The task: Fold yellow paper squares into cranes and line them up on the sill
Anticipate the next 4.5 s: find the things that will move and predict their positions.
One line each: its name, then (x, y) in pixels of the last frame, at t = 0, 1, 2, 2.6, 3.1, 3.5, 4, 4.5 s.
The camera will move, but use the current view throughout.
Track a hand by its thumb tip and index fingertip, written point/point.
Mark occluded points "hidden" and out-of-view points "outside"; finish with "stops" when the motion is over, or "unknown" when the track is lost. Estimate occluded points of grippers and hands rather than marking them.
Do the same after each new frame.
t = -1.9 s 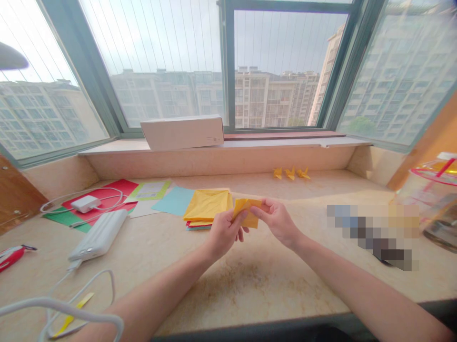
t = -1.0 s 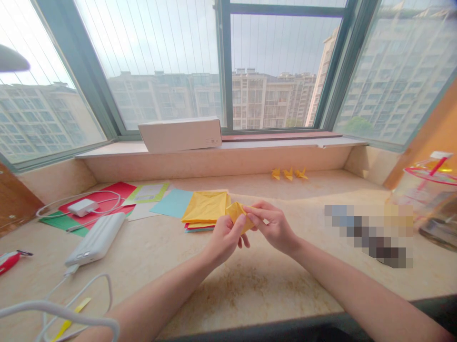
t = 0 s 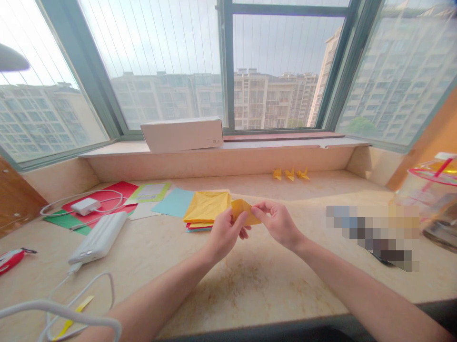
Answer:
partly folded yellow origami paper: (245, 212) (252, 220) (248, 212) (242, 207) (241, 205) (242, 206) stops
left hand: (249, 211)/(246, 220) (255, 219)/(250, 239) (247, 211)/(248, 227) (238, 204)/(247, 216) (239, 204)/(247, 213) (244, 209)/(250, 222) (244, 208)/(255, 219) (251, 211)/(253, 212)
right hand: (252, 209)/(251, 213) (253, 209)/(252, 220) (257, 210)/(249, 200) (254, 216)/(245, 209) (253, 217)/(249, 216) (245, 226)/(240, 216) (249, 218)/(247, 219) (250, 217)/(250, 223)

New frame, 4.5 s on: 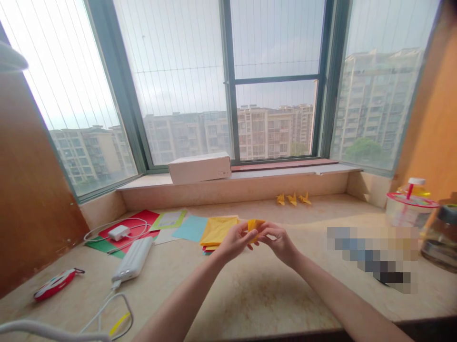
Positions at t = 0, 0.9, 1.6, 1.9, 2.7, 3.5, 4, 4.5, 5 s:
partly folded yellow origami paper: (254, 228) (254, 239) (256, 237) (257, 237) (257, 244) (257, 241) (258, 241) (260, 249) (253, 238)
left hand: (259, 231)/(261, 233) (260, 242)/(261, 238) (252, 241)/(251, 228) (255, 243)/(254, 230) (257, 235)/(257, 238) (254, 232)/(253, 241) (256, 235)/(254, 236) (261, 241)/(263, 247) (250, 231)/(252, 230)
right hand: (258, 237)/(259, 243) (259, 241)/(257, 245) (264, 229)/(265, 228) (261, 232)/(260, 225) (261, 234)/(258, 234) (265, 227)/(259, 229) (263, 226)/(259, 232) (263, 227)/(257, 234) (255, 237)/(255, 228)

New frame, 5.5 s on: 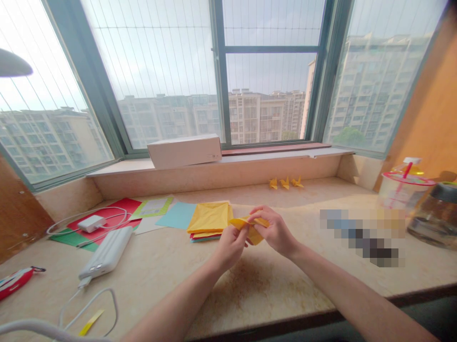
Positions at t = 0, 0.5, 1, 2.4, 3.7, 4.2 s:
partly folded yellow origami paper: (250, 229) (250, 221) (252, 219) (240, 217) (253, 208) (252, 209)
left hand: (252, 225)/(255, 233) (241, 215)/(246, 223) (238, 212)/(239, 219) (241, 218)/(234, 206) (250, 221)/(253, 229) (251, 221)/(253, 233)
right hand: (255, 223)/(249, 222) (252, 225)/(244, 223) (254, 217)/(253, 210) (252, 230)/(242, 229) (259, 212)/(261, 212) (258, 213)/(260, 213)

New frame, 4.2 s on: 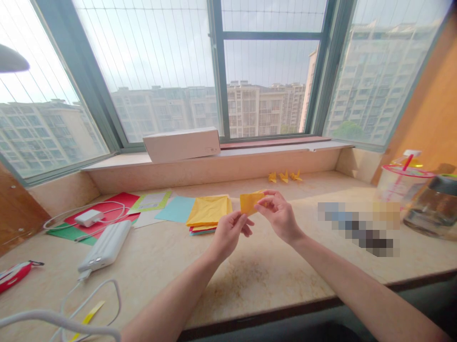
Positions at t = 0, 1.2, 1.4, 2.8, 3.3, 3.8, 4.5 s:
partly folded yellow origami paper: (251, 202) (258, 210) (256, 216) (257, 221) (256, 222) (257, 220) (255, 213)
left hand: (250, 214)/(252, 225) (249, 219)/(251, 229) (247, 215)/(249, 216) (246, 212)/(254, 220) (246, 213)/(247, 221) (248, 219)/(246, 235) (243, 212)/(243, 228)
right hand: (257, 206)/(259, 206) (254, 216)/(255, 205) (254, 216)/(255, 216) (262, 219)/(259, 224) (260, 220)/(253, 222) (255, 222)/(250, 209) (260, 204)/(258, 202)

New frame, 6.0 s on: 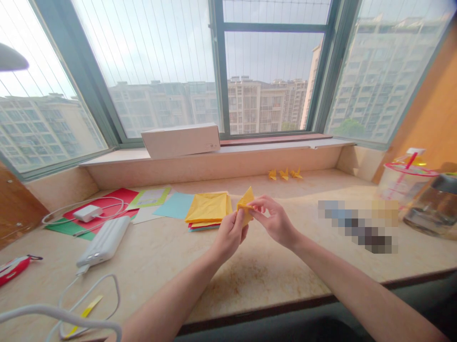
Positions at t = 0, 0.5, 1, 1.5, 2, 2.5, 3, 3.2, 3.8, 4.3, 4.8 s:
left hand: (245, 208)/(247, 225) (247, 210)/(246, 224) (247, 209)/(253, 219) (243, 208)/(243, 211) (247, 210)/(245, 216) (252, 215)/(248, 211) (249, 213)/(251, 208) (249, 214)/(250, 208) (241, 211)/(241, 203) (245, 210)/(249, 208) (245, 208)/(252, 209)
right hand: (250, 211)/(248, 209) (251, 216)/(242, 215) (252, 206)/(252, 198) (253, 205)/(245, 202) (251, 207)/(245, 205) (250, 208)/(248, 208) (258, 206)/(255, 200) (258, 210)/(248, 209) (246, 227)/(240, 218) (250, 215)/(248, 217) (248, 219)/(248, 222)

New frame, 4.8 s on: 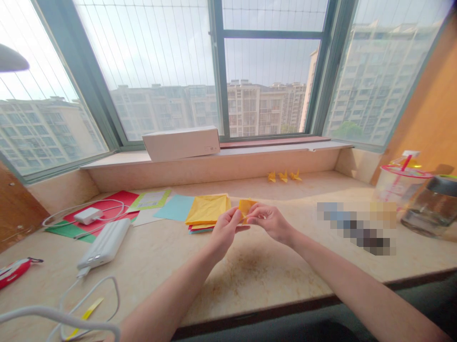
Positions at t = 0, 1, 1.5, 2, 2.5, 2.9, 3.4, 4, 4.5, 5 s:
left hand: (245, 210)/(251, 211) (246, 213)/(250, 209) (250, 216)/(254, 214) (248, 218)/(249, 206) (251, 220)/(250, 204) (247, 220)/(247, 203) (250, 218)/(248, 206) (246, 214)/(252, 213) (240, 211)/(244, 207) (241, 212)/(246, 217)
right hand: (247, 220)/(248, 223) (252, 216)/(250, 212) (252, 214)/(248, 209) (250, 220)/(242, 213) (253, 212)/(255, 206) (257, 209)/(254, 204) (257, 208)/(253, 206) (257, 213)/(254, 213) (245, 229)/(237, 216) (244, 227)/(242, 206)

